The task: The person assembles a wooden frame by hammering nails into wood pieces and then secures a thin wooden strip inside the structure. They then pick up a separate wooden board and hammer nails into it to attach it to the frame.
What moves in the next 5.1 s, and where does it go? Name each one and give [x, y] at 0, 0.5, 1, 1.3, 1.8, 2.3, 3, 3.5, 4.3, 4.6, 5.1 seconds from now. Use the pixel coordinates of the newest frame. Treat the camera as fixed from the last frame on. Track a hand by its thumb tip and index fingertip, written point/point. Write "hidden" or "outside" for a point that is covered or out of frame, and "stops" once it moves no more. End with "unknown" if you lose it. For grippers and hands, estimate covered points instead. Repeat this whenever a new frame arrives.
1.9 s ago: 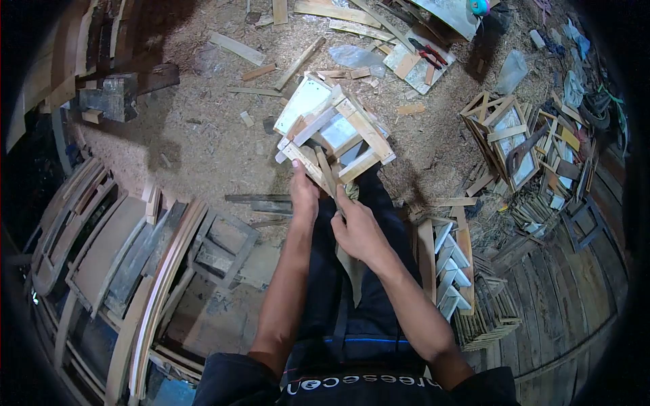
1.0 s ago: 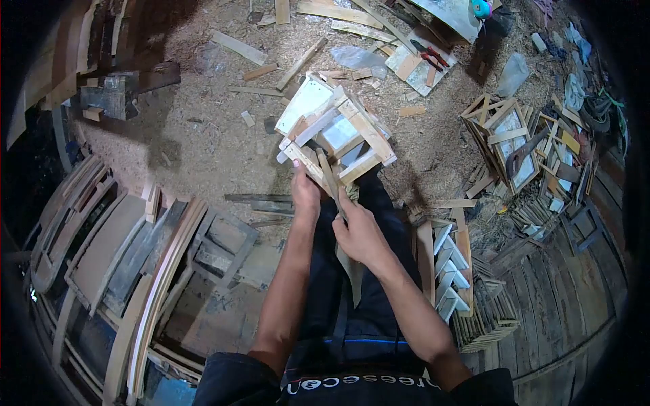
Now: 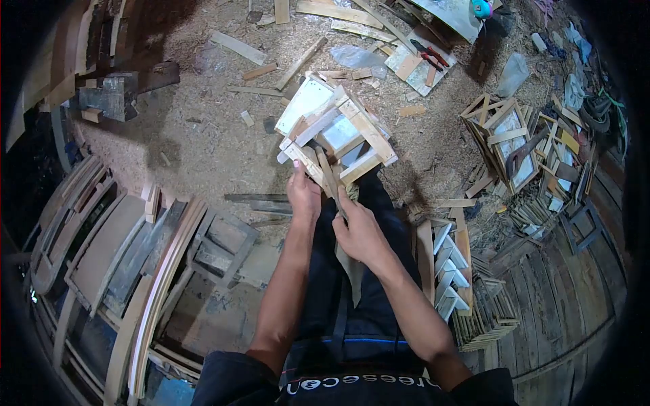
hammer with wooden handle: [330, 179] [329, 178] [329, 177] [326, 177] [326, 178] [327, 180] [365, 209] [351, 156] [315, 129] stops
right hand: [339, 216]/[345, 188] [339, 215]/[343, 187] [336, 217]/[342, 185] [335, 215]/[341, 184] [336, 216]/[341, 184] [336, 216]/[340, 184] [371, 234]/[374, 225] [340, 195]/[345, 194] [321, 170]/[319, 158] [323, 174]/[321, 164] [328, 172]/[326, 161]

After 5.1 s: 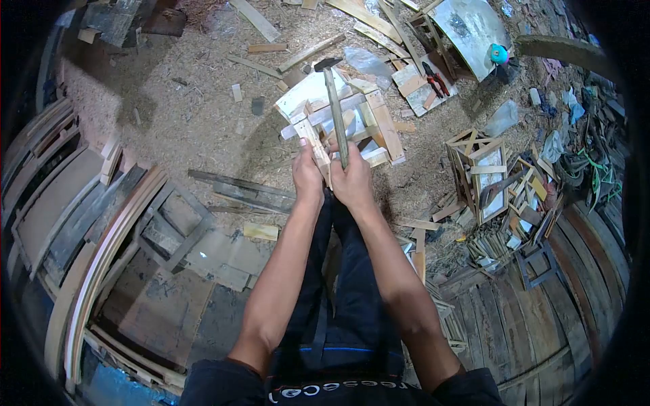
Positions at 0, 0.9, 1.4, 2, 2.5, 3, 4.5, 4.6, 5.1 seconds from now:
left hand: [300, 138]/[324, 140] [285, 151]/[309, 148] [283, 153]/[307, 150] [283, 154]/[306, 150] [282, 149]/[303, 147] [307, 145]/[313, 142] [308, 146]/[321, 153] stops

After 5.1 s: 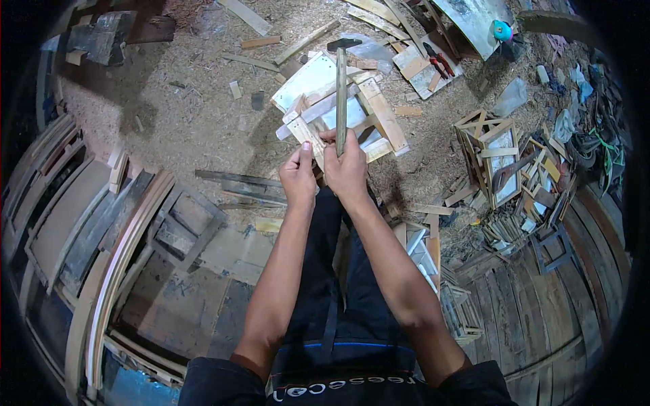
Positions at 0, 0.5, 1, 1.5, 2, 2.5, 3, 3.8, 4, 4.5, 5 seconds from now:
left hand: [306, 144]/[319, 146] [303, 144]/[316, 144] [305, 145]/[315, 143] [305, 143]/[314, 141] [305, 140]/[313, 133] [304, 140]/[317, 136] [304, 140]/[316, 135] [304, 139]/[315, 139] stops

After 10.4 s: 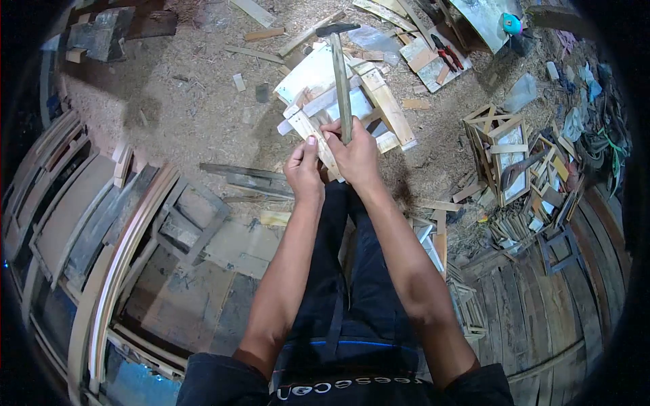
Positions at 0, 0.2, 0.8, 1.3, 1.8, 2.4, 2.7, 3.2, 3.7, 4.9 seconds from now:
hammer with wooden handle: [342, 87] [342, 89] [342, 89] [343, 91] [354, 164] [353, 184] [355, 189] [354, 184] [354, 190] [434, 71]
right hand: [328, 133]/[335, 128] [330, 133]/[336, 127] [329, 133]/[336, 129] [330, 135]/[337, 129] [353, 200]/[361, 191] [353, 213]/[362, 208] [353, 215]/[361, 208] [357, 213]/[364, 208] [353, 214]/[360, 208] [418, 96]/[425, 97]

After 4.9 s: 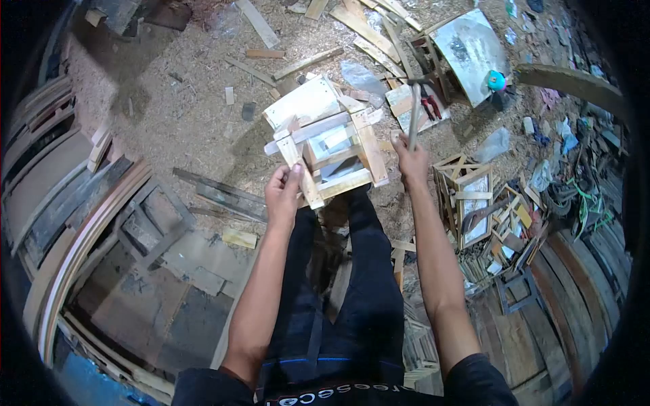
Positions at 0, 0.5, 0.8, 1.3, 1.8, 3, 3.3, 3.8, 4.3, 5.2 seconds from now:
hammer with wooden handle: [414, 118] [389, 102] [413, 106] [494, 174] [336, 214] [327, 205] [335, 204] [357, 209] [368, 196] [402, 163]
short thin wooden strip: [348, 130] [350, 133] [371, 134] [413, 218] [279, 189] [296, 175] [294, 173] [290, 177] [278, 190] [301, 180]
left hand: [295, 167]/[300, 166] [294, 166]/[297, 165] [293, 168]/[295, 166] [390, 247]/[380, 197] [282, 175]/[279, 172] [300, 166]/[303, 169] [300, 167]/[303, 168] [298, 164]/[298, 174] [298, 166]/[296, 173] [323, 181]/[301, 177]
right hand: [396, 139]/[402, 140] [373, 123]/[377, 129] [392, 129]/[396, 136] [437, 223]/[447, 222] [340, 243]/[346, 244] [332, 235]/[339, 236] [335, 234]/[342, 237] [351, 241]/[353, 238] [371, 204]/[363, 192] [393, 160]/[384, 159]

